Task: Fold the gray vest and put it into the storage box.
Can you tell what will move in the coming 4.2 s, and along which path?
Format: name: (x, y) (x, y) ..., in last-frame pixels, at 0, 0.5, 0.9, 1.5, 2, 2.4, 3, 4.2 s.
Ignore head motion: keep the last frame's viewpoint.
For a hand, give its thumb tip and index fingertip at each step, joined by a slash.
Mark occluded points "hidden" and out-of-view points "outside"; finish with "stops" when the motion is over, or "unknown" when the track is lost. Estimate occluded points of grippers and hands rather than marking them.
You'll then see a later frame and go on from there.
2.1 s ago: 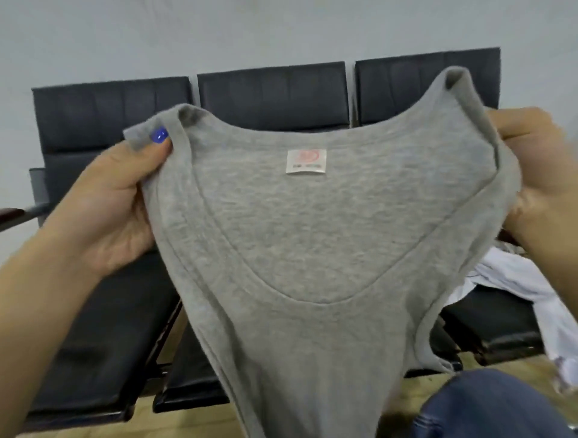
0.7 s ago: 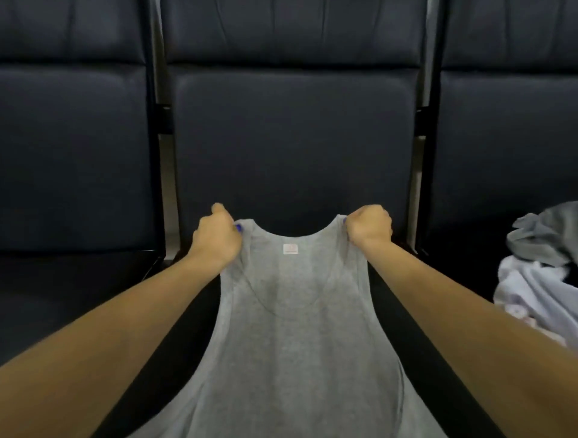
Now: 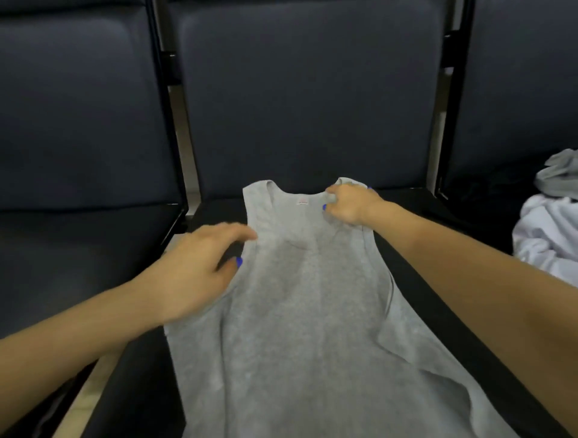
gray vest: (312, 343) outside (344, 424) (345, 424) outside outside (335, 426) (347, 420)
left hand: (240, 253)/(262, 228) outside outside outside outside outside (170, 355)/(148, 360) (299, 423)/(271, 349)
right hand: (326, 204)/(328, 196) outside/(364, 392) (471, 407)/(417, 357) (526, 391)/(472, 324) outside/(449, 402) outside/(550, 437) outside (432, 408)/(406, 348)

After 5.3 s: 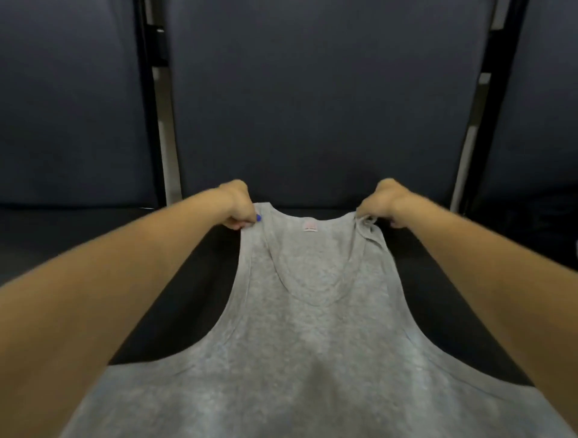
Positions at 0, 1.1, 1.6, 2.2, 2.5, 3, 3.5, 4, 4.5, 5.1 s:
gray vest: (312, 388) hidden hidden outside outside outside outside outside outside outside

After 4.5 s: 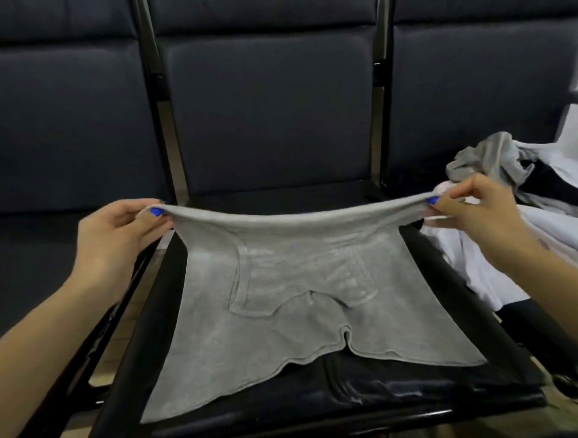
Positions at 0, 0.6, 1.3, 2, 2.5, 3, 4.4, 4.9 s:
gray vest: (303, 284) (311, 300) (319, 303) (323, 310) (325, 300) (345, 308) (278, 335) (286, 322)
left hand: (158, 211)/(162, 202) (205, 308)/(202, 311) (176, 302)/(192, 296) (195, 400)/(186, 393) (281, 341)/(298, 309) (319, 353)/(330, 329) (222, 298)/(223, 275) (225, 291)/(227, 275)
right hand: (434, 200)/(447, 200) (408, 316)/(432, 305) (472, 291)/(462, 278) (443, 290)/(448, 282) (432, 264)/(448, 268) (458, 271)/(467, 271) (242, 334)/(224, 319) (217, 389)/(216, 346)

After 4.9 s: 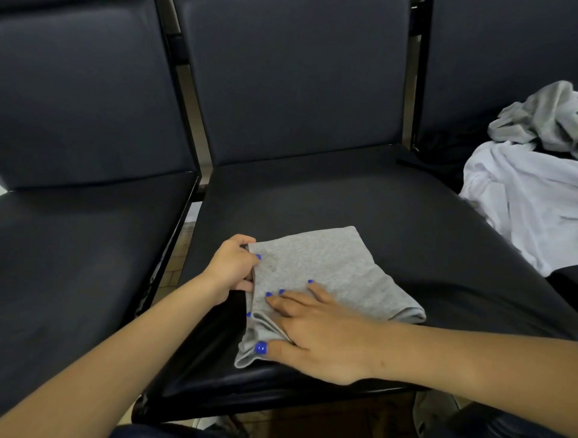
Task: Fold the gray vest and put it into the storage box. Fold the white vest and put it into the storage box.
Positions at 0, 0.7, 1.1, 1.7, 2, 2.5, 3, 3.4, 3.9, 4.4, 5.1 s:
gray vest: (321, 284) (312, 290) (308, 313) (315, 280) (364, 271) (457, 294) outside hidden outside outside outside
left hand: (258, 256)/(258, 241) (246, 254)/(253, 244) (264, 247)/(270, 232) (266, 255)/(247, 248) (304, 255)/(290, 242) (382, 280)/(409, 264) outside outside outside outside outside
right hand: (261, 343)/(254, 306) (221, 354)/(198, 322) (274, 289)/(267, 303) (356, 263)/(357, 253) (397, 252)/(415, 240) (501, 241)/(506, 245) outside unknown

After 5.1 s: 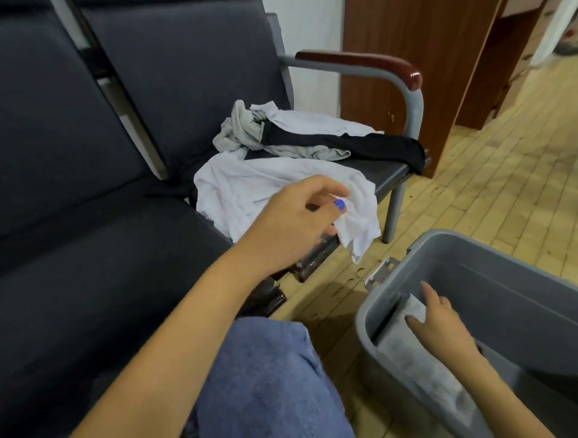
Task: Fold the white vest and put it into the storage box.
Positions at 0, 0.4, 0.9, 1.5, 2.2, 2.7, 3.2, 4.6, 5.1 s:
white vest: (266, 181) (266, 181) (266, 181) (244, 189) (138, 262) (159, 262) (124, 265) (95, 301) (61, 316)
left hand: (337, 202)/(352, 196) (115, 239)/(129, 238) (82, 317)/(94, 313) (75, 326)/(91, 322) outside/(61, 285) outside/(29, 282) outside (20, 295)/(28, 286) outside
right hand: (405, 315)/(423, 280) (197, 200)/(188, 188) (230, 220)/(241, 205) (185, 199)/(186, 205) (5, 306)/(11, 319) (61, 311)/(45, 265) (73, 260)/(100, 271) (13, 255)/outside (1, 300)/outside

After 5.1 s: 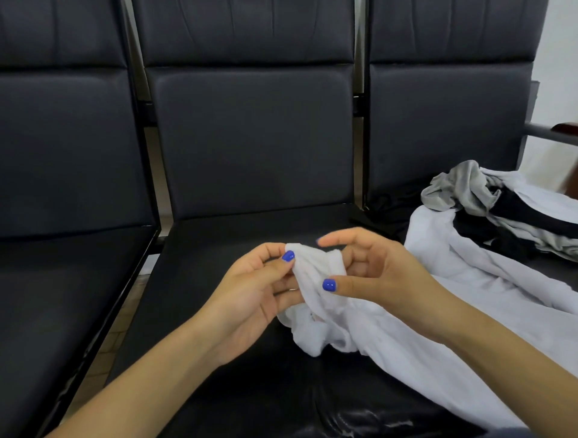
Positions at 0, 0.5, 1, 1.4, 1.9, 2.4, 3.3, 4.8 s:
white vest: (433, 352) (433, 355) (430, 330) (438, 340) (446, 366) (466, 331) (459, 330) (441, 323)
left hand: (294, 256)/(308, 254) (311, 262)/(316, 263) (308, 275)/(304, 292) (277, 263)/(288, 278) (352, 307)/(344, 304) (303, 262)/(326, 277) (306, 260)/(328, 260) (242, 227)/(251, 221)
right hand: (320, 287)/(314, 244) (324, 263)/(321, 264) (421, 201)/(411, 207) (394, 227)/(393, 227) (338, 296)/(334, 293) (309, 283)/(326, 260) (300, 307)/(297, 271) (328, 373)/(338, 372)

